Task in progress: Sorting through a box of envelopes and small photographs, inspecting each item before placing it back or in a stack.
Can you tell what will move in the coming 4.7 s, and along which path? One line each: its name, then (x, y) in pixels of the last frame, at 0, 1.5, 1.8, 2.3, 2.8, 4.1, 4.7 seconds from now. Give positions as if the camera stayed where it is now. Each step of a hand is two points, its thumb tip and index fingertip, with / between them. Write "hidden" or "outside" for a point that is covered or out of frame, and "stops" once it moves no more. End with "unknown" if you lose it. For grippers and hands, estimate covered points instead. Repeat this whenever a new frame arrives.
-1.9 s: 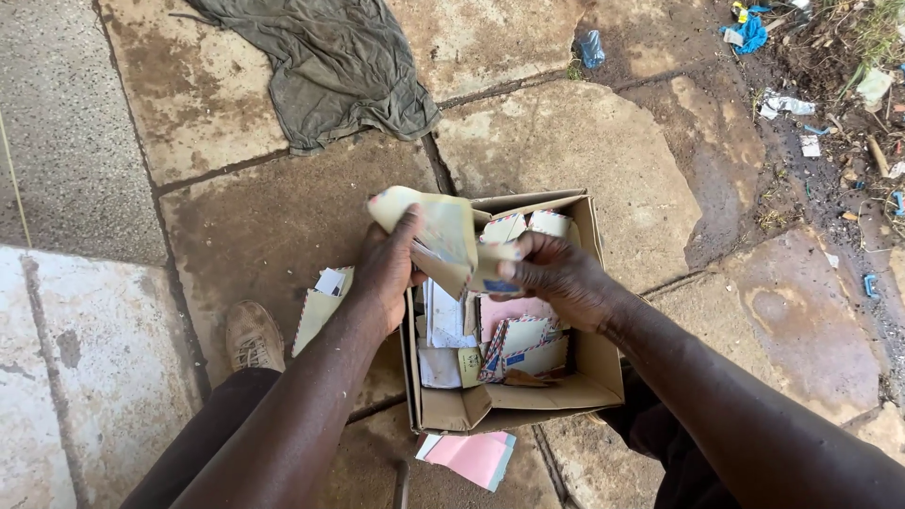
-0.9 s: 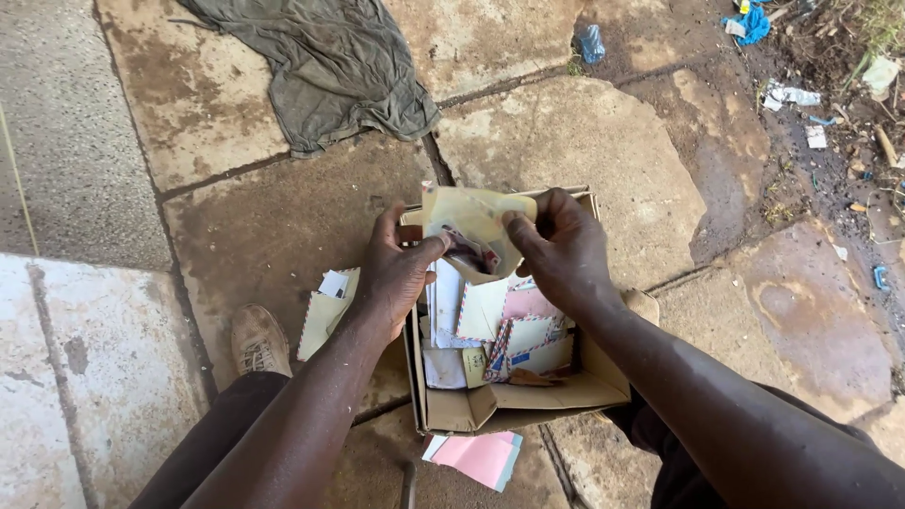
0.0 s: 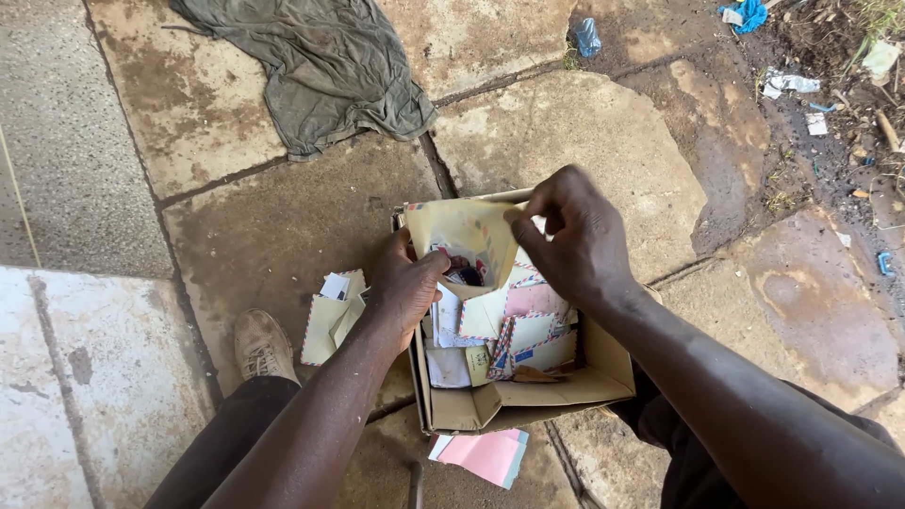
cream airmail envelope: (461, 245) (463, 259) (459, 253) (457, 241) (463, 238) (453, 230) (442, 237)
small portrait photo with red clothing: (464, 267) (502, 235) (483, 245) (471, 260) (478, 255) (478, 239) hidden
left hand: (447, 261)/(415, 231) (462, 268)/(435, 239) (460, 228)/(433, 233) (459, 243)/(428, 217) (456, 246)/(429, 217) (457, 235)/(443, 212) (433, 226)/(425, 210)
right hand: (512, 213)/(529, 211) (519, 215)/(504, 203) (491, 234)/(487, 217) (484, 275)/(491, 265) (491, 264)/(503, 260) (492, 237)/(492, 249) (520, 205)/(508, 218)

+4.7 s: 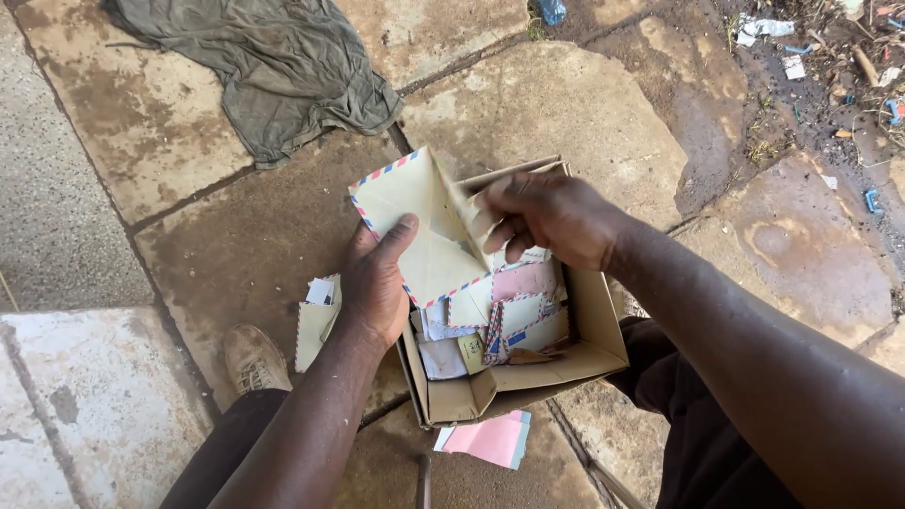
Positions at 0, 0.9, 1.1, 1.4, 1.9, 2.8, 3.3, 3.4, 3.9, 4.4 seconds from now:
cream airmail envelope: (421, 229) (444, 247) stops
cream airmail envelope: hidden hidden hidden hidden hidden (427, 207) (452, 243) (452, 227) (442, 231) (436, 216)
cream airmail envelope: hidden hidden hidden hidden hidden (389, 196) (404, 202) (410, 188) (432, 156) (447, 194)
left hand: (409, 219)/(401, 203) (421, 243)/(419, 224) (429, 246)/(425, 227) (435, 259)/(434, 240) (436, 265)/(440, 251) (407, 208)/(430, 226) (407, 234)/(380, 180) (417, 231)/(392, 169) (394, 216)/(396, 195) (415, 223)/(422, 206)
right hand: (494, 189)/(484, 203) (491, 237)/(498, 235) (529, 297)/(528, 291) (514, 309)/(533, 305) (528, 309)/(529, 309) (468, 260)/(465, 267) (465, 207)/(474, 190) (475, 197)/(485, 186) (478, 221)/(483, 197) (478, 239)/(462, 220)

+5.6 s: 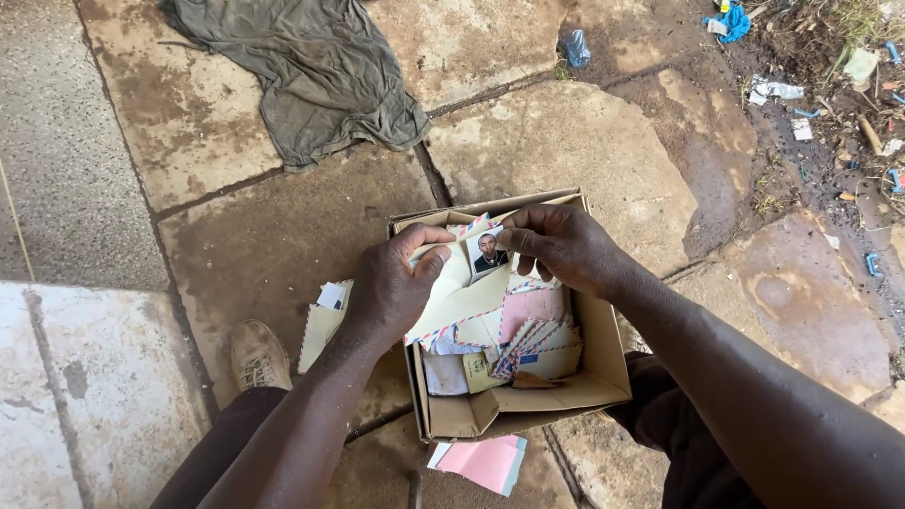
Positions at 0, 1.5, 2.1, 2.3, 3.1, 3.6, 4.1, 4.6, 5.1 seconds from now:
cream airmail envelope: (455, 293) (470, 271) (516, 264) (555, 249) (527, 284) (527, 284) (527, 284) hidden hidden
cream airmail envelope: (471, 228) (471, 210) (433, 243) (431, 237) (460, 254) (491, 263) (457, 253) (460, 247) (453, 271)
left hand: (437, 253)/(449, 244) (432, 246)/(449, 233) (412, 238)/(417, 221) (407, 235)/(412, 215) (433, 249)/(434, 221) (477, 290)/(461, 215) (425, 233)/(430, 239) (435, 239)/(440, 233) (445, 248)/(456, 244)
right hand: (508, 241)/(504, 237) (497, 269)/(500, 224) (550, 223)/(542, 222) (584, 217)/(577, 216) (531, 192)/(522, 203) (524, 214)/(525, 216) (523, 229)/(525, 210) (486, 264)/(473, 253) (480, 272)/(479, 269)

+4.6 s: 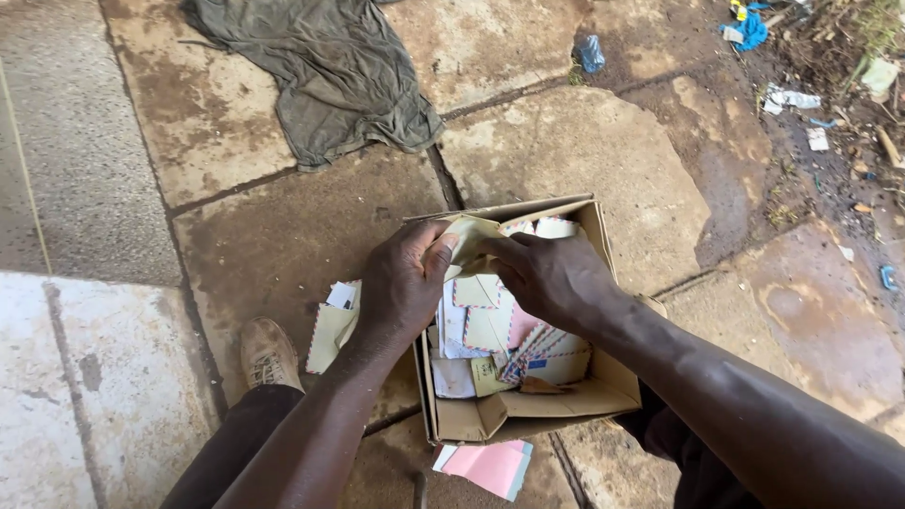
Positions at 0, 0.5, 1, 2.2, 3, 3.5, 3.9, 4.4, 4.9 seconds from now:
cream airmail envelope: (471, 245) (464, 268) (460, 278) (475, 296) (469, 294) (463, 281) (462, 276) (477, 257) (518, 273)
left hand: (447, 236)/(451, 230) (457, 245)/(467, 241) (450, 251)/(461, 254) (454, 255)/(458, 258) (451, 251)/(454, 253) (449, 251)/(455, 253) (454, 252)/(462, 253) (446, 243)/(458, 228) (458, 258)/(484, 243)
right hand: (497, 262)/(484, 251) (490, 271)/(489, 267) (490, 283)/(482, 277) (516, 242)/(494, 236) (516, 258)/(504, 245) (521, 261)/(512, 271) (513, 252)/(510, 252) (515, 261)/(501, 214) (538, 241)/(533, 233)

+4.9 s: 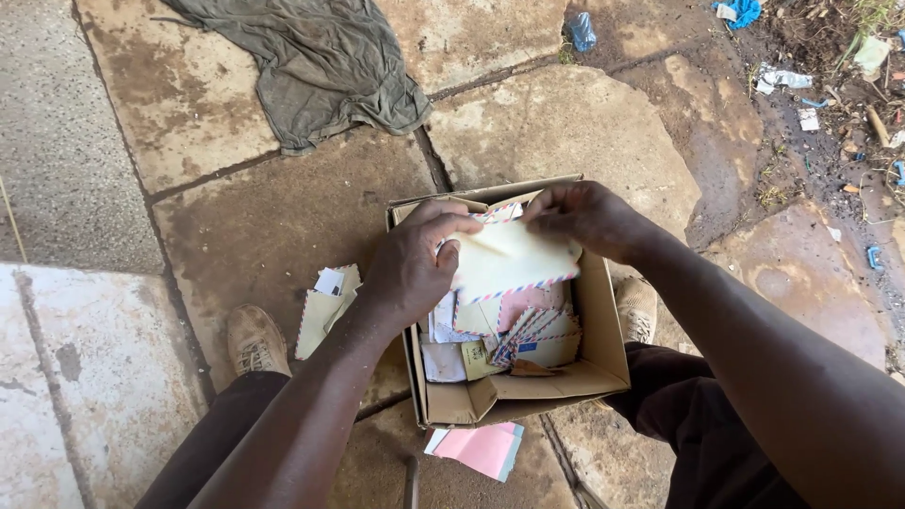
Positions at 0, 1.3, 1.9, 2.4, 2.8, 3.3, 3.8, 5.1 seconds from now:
cream airmail envelope: hidden (466, 226) (481, 208) (472, 214) (486, 213) (474, 224) (544, 214) (544, 214)
cream airmail envelope: (477, 315) (477, 315) (477, 315) (477, 315) (477, 315) (477, 315) (477, 315) (484, 253)
cream airmail envelope: (512, 259) (566, 217) (566, 217) (566, 217) (566, 217) (566, 217) hidden hidden
left hand: (451, 245)/(477, 229) (422, 244)/(402, 206) (473, 233)/(470, 235) (482, 221)/(450, 208) (469, 229)/(461, 203) (483, 214)/(437, 221) (476, 281)/(455, 249) (456, 250)/(457, 270)
right hand: (532, 228)/(527, 220) (479, 232)/(481, 231) (512, 258)/(519, 179) (503, 251)/(498, 214) (527, 226)/(522, 188) (487, 288)/(489, 233) (575, 218)/(575, 195) (493, 287)/(518, 236)

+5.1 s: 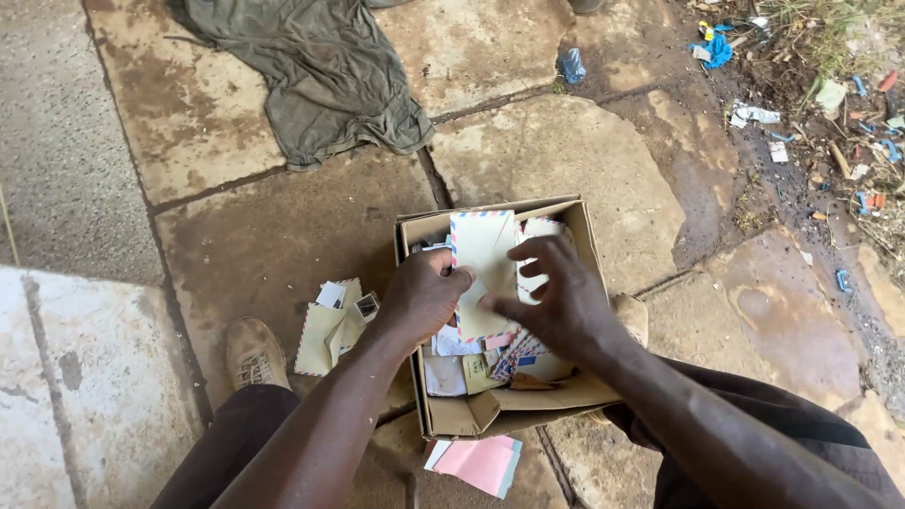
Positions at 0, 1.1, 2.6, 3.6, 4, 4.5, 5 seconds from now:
cream airmail envelope: (485, 273) (484, 267) (500, 263) (477, 266) (477, 275) (477, 275) (471, 261)
bunch of blue and white portrait photos: hidden hidden (471, 266) (467, 261) (491, 223) (483, 225) (466, 258)
left hand: (455, 270)/(456, 289) (448, 240)/(447, 210) (462, 283)/(477, 215) (452, 244)/(452, 229) (437, 240)/(441, 240) (438, 234)/(442, 236) (450, 237)/(445, 244)
right hand: (491, 306)/(514, 256) (525, 233)/(509, 229) (503, 261)/(509, 182) (485, 269)/(484, 256) (510, 236)/(523, 222) (503, 238)/(516, 223) (475, 264)/(472, 255)

